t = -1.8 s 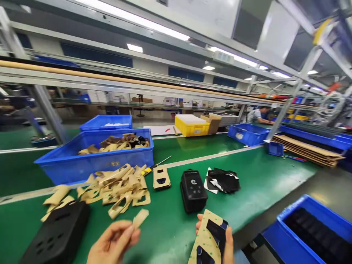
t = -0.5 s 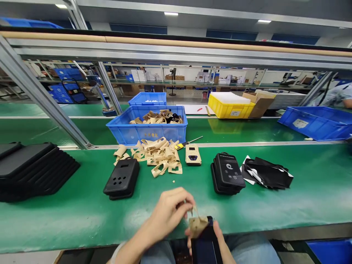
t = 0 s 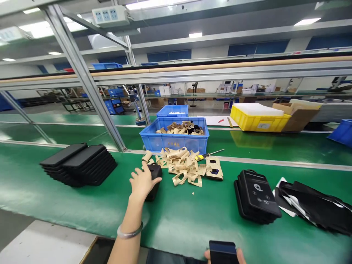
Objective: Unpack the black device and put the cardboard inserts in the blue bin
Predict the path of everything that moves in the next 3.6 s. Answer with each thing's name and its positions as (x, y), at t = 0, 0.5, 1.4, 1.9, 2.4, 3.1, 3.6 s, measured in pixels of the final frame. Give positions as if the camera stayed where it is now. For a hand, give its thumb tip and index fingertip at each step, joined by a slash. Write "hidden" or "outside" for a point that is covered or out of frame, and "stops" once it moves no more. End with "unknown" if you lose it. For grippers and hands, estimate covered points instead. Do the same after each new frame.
black faceplate with logo: hidden hidden (220, 252) (220, 254) (221, 256) (217, 256) (211, 235)
black plastic device casing: (153, 175) (176, 195) (215, 245) (216, 246) (217, 248) (216, 249) (210, 231)
left hand: (160, 174)/(145, 160) (175, 186)/(171, 176) (208, 216)/(218, 214) (205, 214)/(217, 215) (210, 223)/(209, 205) (212, 224)/(209, 208) (210, 211)/(202, 197)

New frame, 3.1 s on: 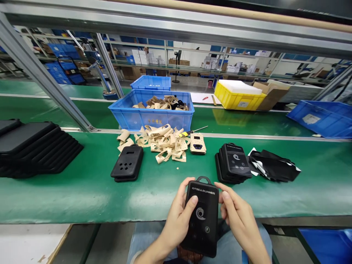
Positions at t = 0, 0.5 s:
black faceplate with logo: (201, 218) (194, 203)
black plastic device casing: (201, 214) (195, 200)
left hand: (197, 194)/(193, 180) (195, 183)/(187, 171)
right hand: (222, 192)/(214, 184) (207, 218)/(199, 206)

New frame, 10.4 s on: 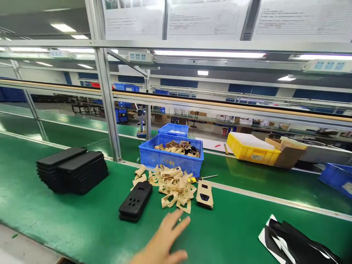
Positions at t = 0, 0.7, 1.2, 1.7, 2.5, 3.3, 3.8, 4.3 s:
pile of tan cardboard inserts: (172, 185) (166, 178) (161, 151) (159, 143) stops
stack of long black panels: (73, 171) (73, 171) (73, 171) (73, 171) (73, 171) (73, 171) (86, 174) (106, 179)
stack of black casings with holes: (136, 201) (136, 201) (136, 201) (136, 201) (136, 201) (136, 201) (136, 201) (123, 210)
left hand: (184, 255)/(189, 220) (159, 189)/(168, 168) (164, 157)/(169, 145) (160, 142)/(159, 139) (153, 141)/(153, 133) unknown

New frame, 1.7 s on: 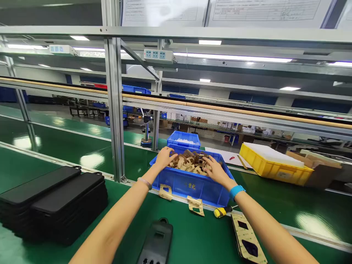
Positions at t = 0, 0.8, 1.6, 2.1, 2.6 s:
stack of long black panels: (55, 203) (55, 203) (55, 203) (80, 210) (111, 227)
stack of black casings with holes: (156, 244) (156, 244) (156, 244) (154, 257) outside
left hand: (178, 158)/(176, 154) (171, 157)/(171, 147) unknown
right hand: (204, 167)/(203, 158) (191, 209)/(189, 205) (192, 234)/(187, 226) (159, 258)/(171, 230) (134, 246)/(139, 209)

